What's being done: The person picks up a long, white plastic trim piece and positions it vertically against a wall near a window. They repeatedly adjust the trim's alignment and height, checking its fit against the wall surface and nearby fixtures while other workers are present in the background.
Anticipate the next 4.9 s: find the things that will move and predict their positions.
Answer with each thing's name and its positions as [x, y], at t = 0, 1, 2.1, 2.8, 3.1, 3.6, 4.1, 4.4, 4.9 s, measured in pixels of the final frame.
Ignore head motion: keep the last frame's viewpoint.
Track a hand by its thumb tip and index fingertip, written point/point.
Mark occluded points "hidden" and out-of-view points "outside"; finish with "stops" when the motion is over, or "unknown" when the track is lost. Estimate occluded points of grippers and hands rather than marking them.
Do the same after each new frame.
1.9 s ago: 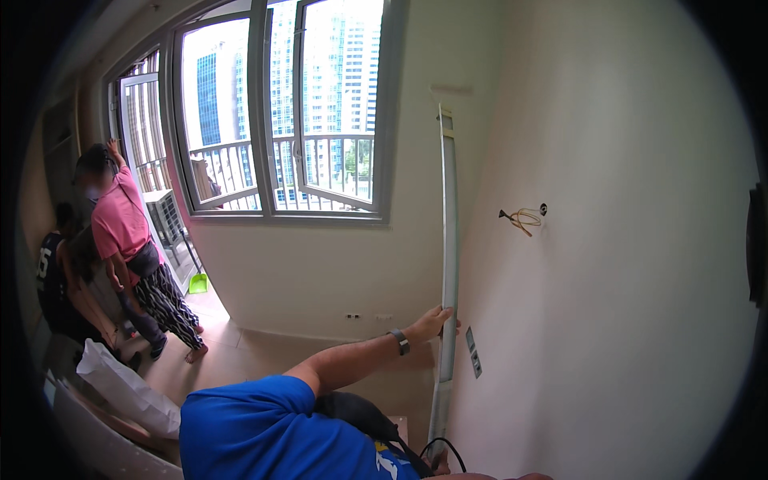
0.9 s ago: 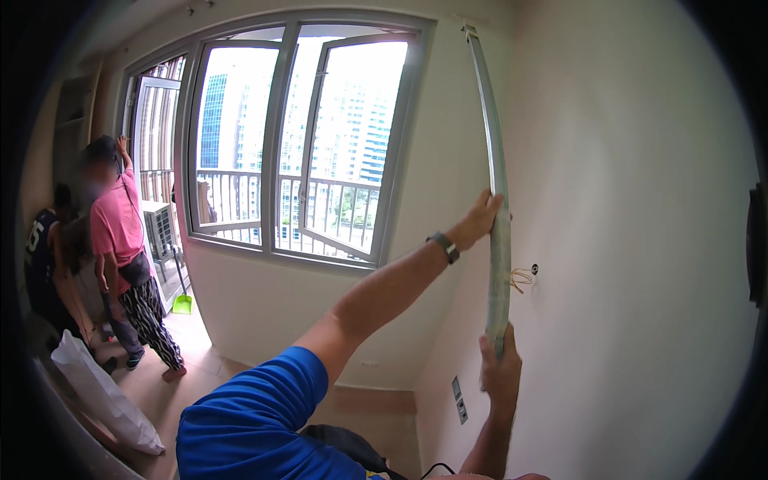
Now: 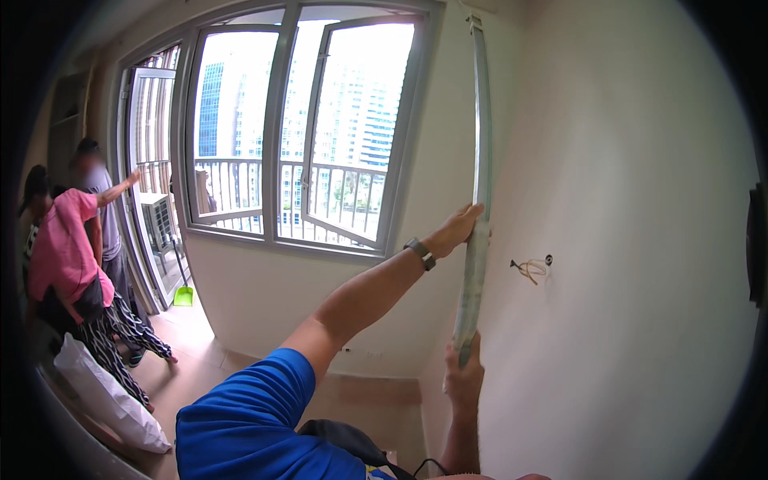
paint roller on long metal pole: [482, 186] [426, 321] [469, 161] [455, 157] [437, 237] [416, 310] [436, 285] [455, 220] [484, 182]
left hand: [481, 204]/[487, 215] [422, 372]/[426, 380] [472, 132]/[479, 144] [457, 153]/[466, 168] [434, 274]/[441, 284] [413, 351]/[418, 358] [434, 306]/[438, 316] [456, 225]/[460, 233] [492, 188]/[489, 193]
right hand: [454, 347]/[471, 332] outside/[410, 479] [449, 332]/[470, 314] [430, 317]/[450, 301] [404, 403]/[422, 389] outside/[402, 470] [398, 456]/[418, 445] [422, 395]/[444, 382] [453, 356]/[452, 343]

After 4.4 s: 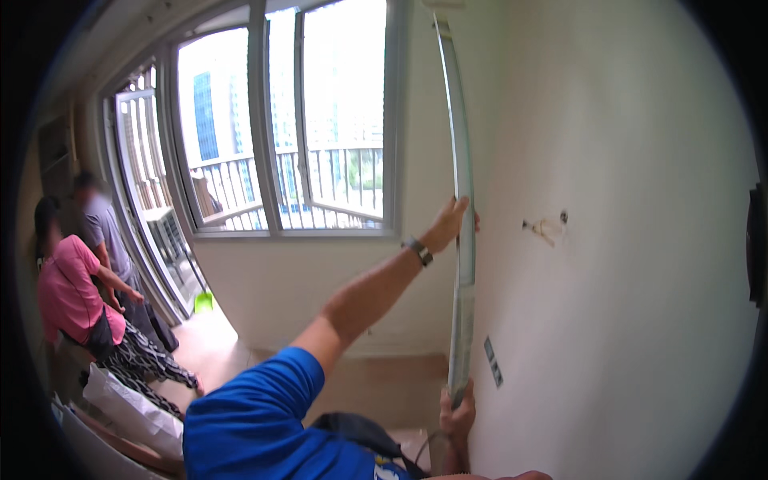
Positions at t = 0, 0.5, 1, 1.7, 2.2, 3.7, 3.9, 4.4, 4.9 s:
paint roller on long metal pole: [464, 192] [492, 144] [499, 115] [492, 92] [492, 73] [497, 158] [466, 154] [425, 131] [424, 66]
left hand: [466, 198]/[473, 207] [503, 150]/[500, 157] [497, 109]/[483, 102] [491, 102]/[481, 95] [493, 82]/[485, 79] [504, 208]/[494, 194] [474, 191]/[466, 178] [433, 156]/[433, 149] [428, 68]/[428, 65]
right hand: [446, 395]/[469, 377] [478, 348]/[476, 332] [486, 267]/[501, 242] [492, 229]/[505, 203] [498, 224]/[516, 194] [490, 359]/[504, 325] [470, 345]/[487, 308] [426, 309]/[453, 275] [428, 210]/[449, 180]

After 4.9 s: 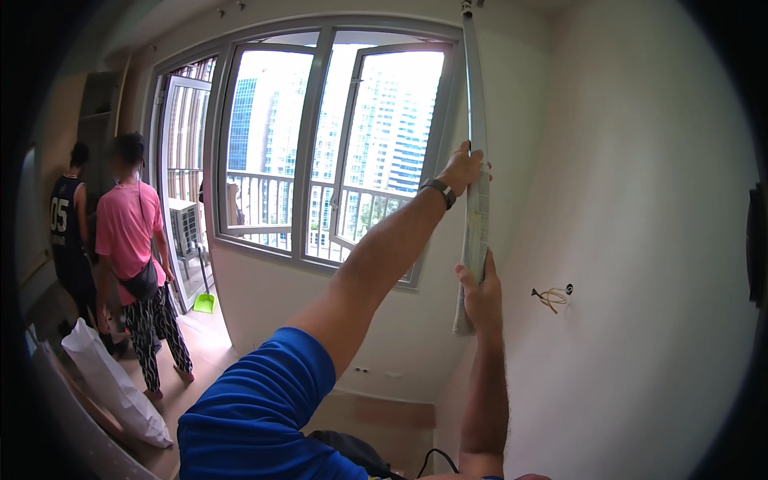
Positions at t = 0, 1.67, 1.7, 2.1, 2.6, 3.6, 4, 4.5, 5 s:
paint roller on long metal pole: [479, 154] [486, 188] [487, 176] [486, 192] [493, 151] [457, 208] [454, 139] [434, 191] [420, 193]
left hand: [480, 153]/[479, 148] [488, 198]/[484, 193] [489, 185]/[486, 181] [488, 210]/[485, 201] [496, 153]/[488, 146] [460, 231]/[460, 221] [459, 137]/[459, 135] [440, 209]/[439, 196] [424, 210]/[426, 198]
right hand: [464, 269]/[481, 248] [473, 317]/[494, 294] [478, 304]/[498, 281] [471, 326]/[493, 304] [483, 266]/[502, 248] [436, 351]/[459, 330] [436, 255]/[461, 233] [409, 335]/[442, 314] [398, 332]/[428, 313]

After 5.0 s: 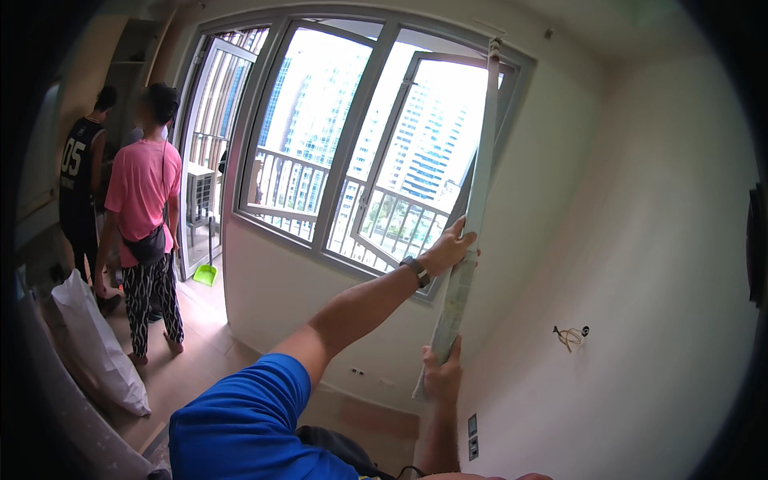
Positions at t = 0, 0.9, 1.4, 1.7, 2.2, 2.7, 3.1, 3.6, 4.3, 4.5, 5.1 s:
paint roller on long metal pole: [475, 216] [527, 215] [499, 222] [486, 199] [477, 198] [491, 247] [543, 260] [565, 237] [529, 297] [498, 303] [398, 331]
left hand: [476, 234]/[477, 221] [526, 227]/[522, 216] [500, 238]/[500, 224] [489, 206]/[489, 195] [481, 206]/[479, 196] [489, 277]/[488, 259] [539, 287]/[539, 272] [563, 247]/[559, 237] [529, 345]/[528, 328] [507, 320]/[511, 319] [398, 410]/[411, 400]
right hand: [431, 349]/[460, 334] [494, 336]/[512, 318] [458, 359]/[478, 342] [444, 327]/[469, 310] [435, 323]/[464, 306] [438, 393]/[461, 374] [490, 398]/[507, 378] [532, 355]/[546, 336] [466, 440]/[485, 422] [422, 479]/[441, 465] outside

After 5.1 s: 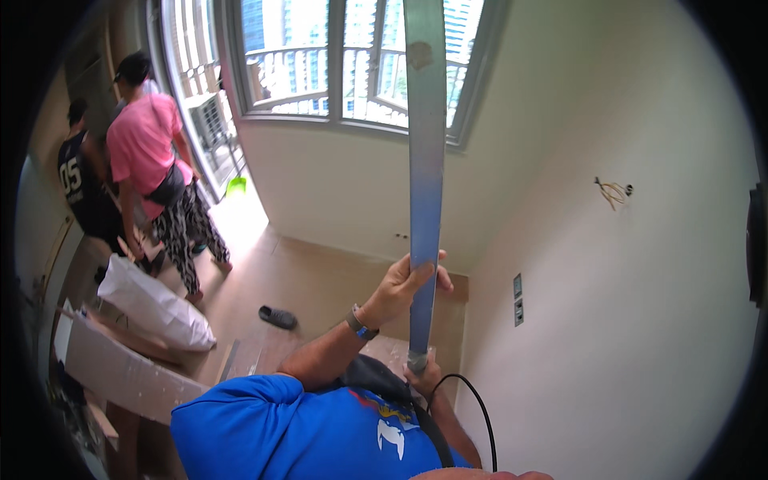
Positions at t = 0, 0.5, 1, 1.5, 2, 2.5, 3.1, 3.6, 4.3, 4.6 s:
paint roller on long metal pole: [426, 180] [257, 220] [208, 369] [176, 430] [157, 451] [127, 442] [105, 451] hidden hidden hidden
left hand: [426, 266]/[442, 254] [247, 265]/[272, 255] [197, 392]/[208, 374] [178, 441]/[182, 429] [159, 454]/[160, 444] [123, 443]/[126, 437] [105, 451]/[107, 445] unknown
right hand: [404, 367]/[417, 353] [385, 379]/[383, 357] [374, 383]/[354, 365] [331, 402]/[309, 382] [268, 424]/[252, 408] [177, 427]/[159, 412] [116, 446]/[106, 433] unknown

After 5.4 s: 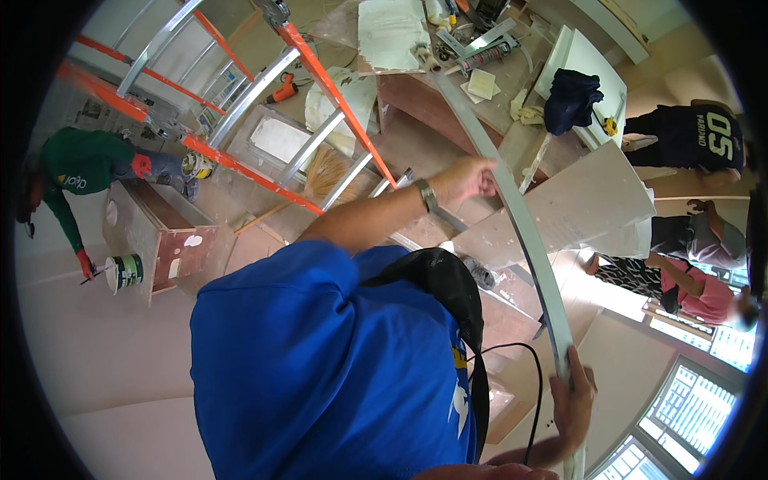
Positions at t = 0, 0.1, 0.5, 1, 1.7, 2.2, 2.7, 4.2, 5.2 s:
paint roller on long metal pole: [528, 234] [526, 231] [529, 273] [522, 342] [561, 456] outside outside outside outside
left hand: [492, 160]/[503, 167] [503, 189]/[514, 196] [487, 164]/[496, 170] [541, 242]/[545, 235] [554, 472]/[552, 471] outside outside outside outside
right hand: [555, 383]/[574, 351] [562, 419]/[583, 385] [542, 380]/[561, 351] [492, 410]/[514, 399] [430, 451]/[438, 452] [430, 459]/[431, 455] [389, 463]/[383, 467] outside outside

